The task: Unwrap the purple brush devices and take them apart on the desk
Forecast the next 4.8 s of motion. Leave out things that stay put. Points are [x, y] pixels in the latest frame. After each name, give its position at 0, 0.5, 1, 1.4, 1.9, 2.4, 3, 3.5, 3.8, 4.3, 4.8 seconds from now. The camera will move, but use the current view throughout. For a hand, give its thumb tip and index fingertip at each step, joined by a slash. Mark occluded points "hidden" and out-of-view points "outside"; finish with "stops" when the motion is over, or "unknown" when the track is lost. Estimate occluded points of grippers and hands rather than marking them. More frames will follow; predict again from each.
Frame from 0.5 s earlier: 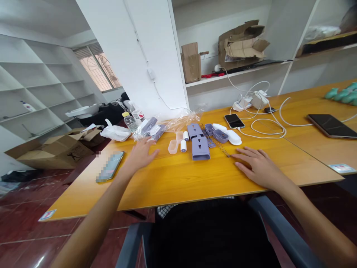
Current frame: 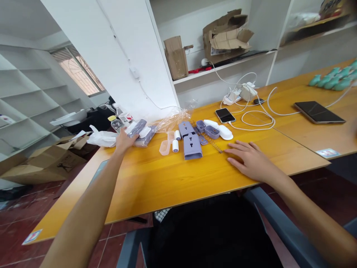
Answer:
purple brush device with white bristles: [137, 128] [153, 146] [186, 182] [201, 164] [191, 163] [187, 172] stops
clear plastic wrapper bag: [137, 128] [156, 145] [194, 179] [208, 162] [198, 161] [192, 168] [192, 169] [192, 170] [192, 170] [196, 167] [198, 165]
right hand: [229, 158]/[223, 152] [228, 158]/[224, 153] [228, 157]/[224, 153] [232, 155]/[225, 148] [233, 153]/[226, 150] [198, 164]/[192, 149] [204, 158]/[210, 162] [207, 163]/[212, 167] [208, 161]/[211, 166] [217, 149]/[220, 154] [222, 136]/[220, 137]

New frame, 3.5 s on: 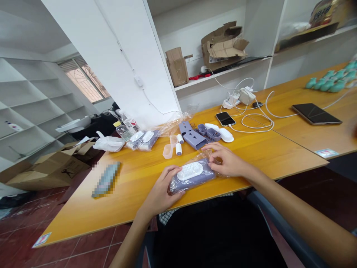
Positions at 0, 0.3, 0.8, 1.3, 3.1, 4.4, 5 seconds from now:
hollow purple casing: [186, 128] [186, 128] [186, 128] [186, 128] [186, 128] [175, 133] [177, 131]
right hand: [210, 165]/[214, 169] [210, 163]/[213, 168] [219, 151]/[222, 155] [223, 139]/[221, 140] unknown

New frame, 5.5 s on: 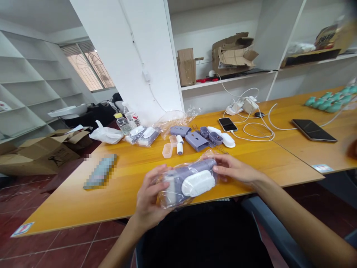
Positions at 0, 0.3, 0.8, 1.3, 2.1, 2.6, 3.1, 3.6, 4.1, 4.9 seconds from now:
purple brush device with white bristles: [190, 182] [191, 175] [192, 176] [196, 178] [207, 161] [209, 157] [208, 160] [199, 166] [194, 172] [193, 169]
clear plastic wrapper bag: [189, 182] [189, 173] [188, 175] [187, 178] [155, 159] [173, 116] [173, 118] stops
translucent end cap: [169, 190] [168, 175] [170, 179] [172, 180] [183, 160] [190, 153] [189, 158] [181, 165] [174, 175] [175, 173]
left hand: [177, 196]/[170, 182] [168, 182]/[163, 171] [169, 177]/[169, 171] [165, 174]/[162, 177] [150, 150]/[141, 152] [166, 117]/[160, 105] unknown
right hand: [210, 169]/[202, 161] [212, 177]/[204, 164] [211, 176]/[207, 162] [219, 182]/[207, 172] [224, 161]/[218, 149] [220, 157]/[221, 148] [219, 160]/[218, 150] [208, 162]/[205, 158] [207, 183]/[202, 161] [216, 178]/[212, 158]

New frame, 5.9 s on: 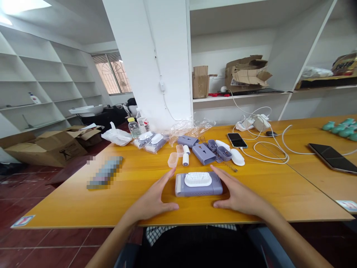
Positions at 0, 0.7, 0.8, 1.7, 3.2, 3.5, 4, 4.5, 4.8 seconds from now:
purple brush device with white bristles: [199, 183] [199, 177] [199, 177] [198, 179] [201, 177] stops
translucent end cap: [179, 185] [179, 179] [180, 179] [179, 180] [174, 167] stops
left hand: [178, 208]/[175, 169] [189, 195]/[188, 168] [188, 195]/[188, 168] [188, 197]/[187, 170] [175, 172]/[177, 173] [170, 177]/[169, 163] [170, 188]/[171, 173] [171, 188]/[172, 174] [172, 192]/[180, 182]
right hand: [216, 203]/[211, 166] [209, 192]/[201, 168] [209, 192]/[201, 168] [210, 194]/[201, 169] [214, 192]/[205, 167] [213, 190]/[207, 164] [217, 193]/[220, 172] stops

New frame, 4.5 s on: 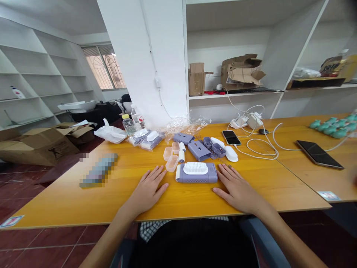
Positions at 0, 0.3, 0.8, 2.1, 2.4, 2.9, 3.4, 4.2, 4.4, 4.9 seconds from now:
purple brush device with white bristles: [196, 172] [196, 172] [200, 180] [203, 183] stops
left hand: [167, 185]/[168, 171] [168, 189]/[176, 178] [173, 196]/[178, 189] [181, 198]/[187, 176] [180, 197]/[187, 176] [178, 202]/[187, 179] [180, 197]/[185, 175] [185, 200]/[182, 181] [184, 199]/[182, 181] [182, 197]/[188, 177]
right hand: [213, 189]/[214, 169] [213, 188]/[213, 168] [216, 189]/[220, 183] [210, 192]/[209, 169] stops

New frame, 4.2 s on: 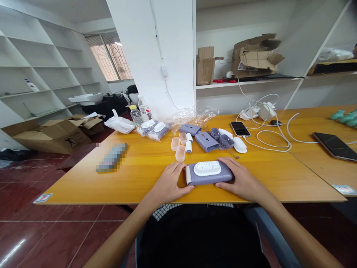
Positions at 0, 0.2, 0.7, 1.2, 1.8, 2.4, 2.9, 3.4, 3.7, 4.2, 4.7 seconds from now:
left hand: [192, 186]/[189, 169] [191, 186]/[189, 169] [189, 184]/[195, 166] [188, 182]/[196, 168] [188, 179]/[193, 165] [188, 181]/[192, 168] [189, 184]/[189, 170] [187, 185]/[190, 173] [187, 186]/[193, 168] [186, 186]/[194, 169] [189, 187]/[194, 166]

